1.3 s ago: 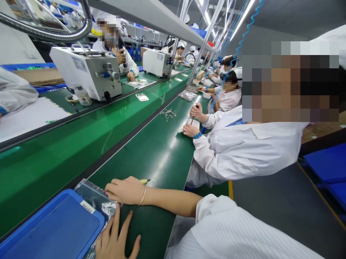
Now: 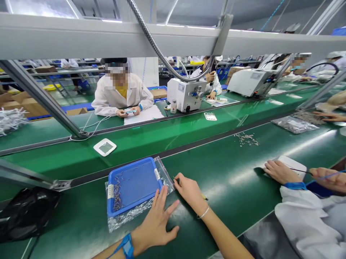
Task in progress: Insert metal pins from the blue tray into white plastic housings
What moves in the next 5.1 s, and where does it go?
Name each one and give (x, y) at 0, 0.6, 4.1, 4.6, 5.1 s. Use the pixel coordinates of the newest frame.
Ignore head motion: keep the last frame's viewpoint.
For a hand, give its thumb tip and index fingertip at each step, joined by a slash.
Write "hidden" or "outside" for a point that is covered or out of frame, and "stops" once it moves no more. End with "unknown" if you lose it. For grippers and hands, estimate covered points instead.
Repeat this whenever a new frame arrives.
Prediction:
yellow-handled tool: (204, 196) hidden (205, 255) (180, 213) (158, 177)
white plastic housing: (292, 167) (292, 167) (197, 224) (196, 220) (81, 153)
left hand: (171, 224)/(179, 202) (174, 228)/(181, 213) (183, 223)/(183, 204) (207, 255)/(196, 207) (91, 150)/(58, 156)
right hand: (175, 181)/(176, 182) (204, 186)/(203, 183) (242, 162)/(251, 167) (173, 175)/(173, 176) (128, 180)/(132, 178)

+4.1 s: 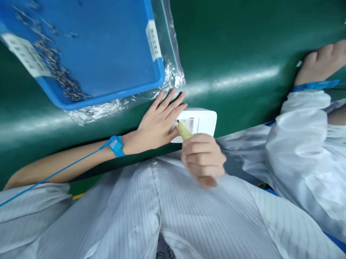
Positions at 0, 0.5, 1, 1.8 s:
yellow-handled tool: (184, 131) (176, 109) (151, 46) (141, 46)
left hand: (182, 124)/(188, 104) (197, 147)/(210, 113) unknown
right hand: (340, 49)/(344, 64) (202, 43)/(192, 51) (64, 37)/(78, 33) (80, 60)/(73, 30)

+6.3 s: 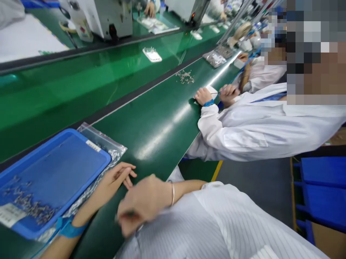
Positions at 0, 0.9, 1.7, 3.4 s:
white plastic housing: (211, 93) (144, 169) (146, 163) (151, 168)
left hand: (131, 168)/(134, 169) (140, 180)/(130, 157) (144, 186)/(136, 159) (134, 175)/(138, 158)
right hand: (123, 170)/(125, 161) (136, 189)/(137, 182) (133, 176)/(138, 172) (135, 150)/(123, 157)

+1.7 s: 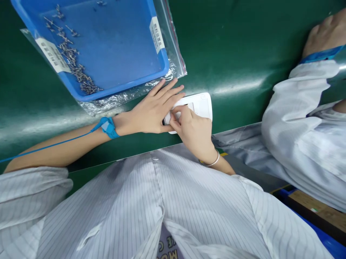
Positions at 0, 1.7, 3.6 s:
yellow-handled tool: hidden (189, 107) (185, 55)
white plastic housing: (192, 109) (184, 118) hidden
left hand: (180, 129)/(189, 95) (176, 113)/(189, 97) unknown
right hand: (174, 113)/(178, 112) (217, 79)/(174, 84) (114, 72)/(116, 52)

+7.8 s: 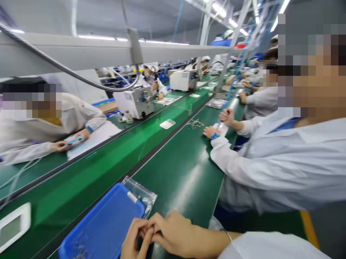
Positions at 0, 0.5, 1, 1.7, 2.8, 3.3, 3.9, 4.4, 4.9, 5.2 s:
yellow-handled tool: hidden (196, 219) (195, 220) (188, 209) hidden hidden hidden (193, 207) stops
right hand: (153, 241)/(152, 229) (158, 243)/(162, 234) (161, 235)/(162, 230) (159, 226)/(163, 228) unknown

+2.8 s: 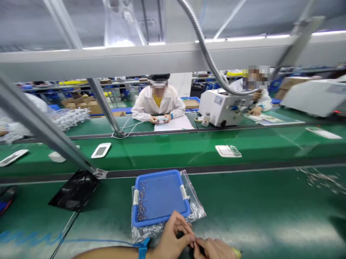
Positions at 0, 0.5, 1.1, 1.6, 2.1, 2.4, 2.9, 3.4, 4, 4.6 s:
left hand: (196, 238)/(186, 227) (197, 244)/(184, 229) (187, 235)/(188, 239) (184, 242)/(188, 239) (187, 251)/(191, 246) (189, 251)/(193, 246) (189, 253)/(193, 244) (189, 251)/(193, 242) (194, 251)/(199, 245) (195, 258)/(202, 253)

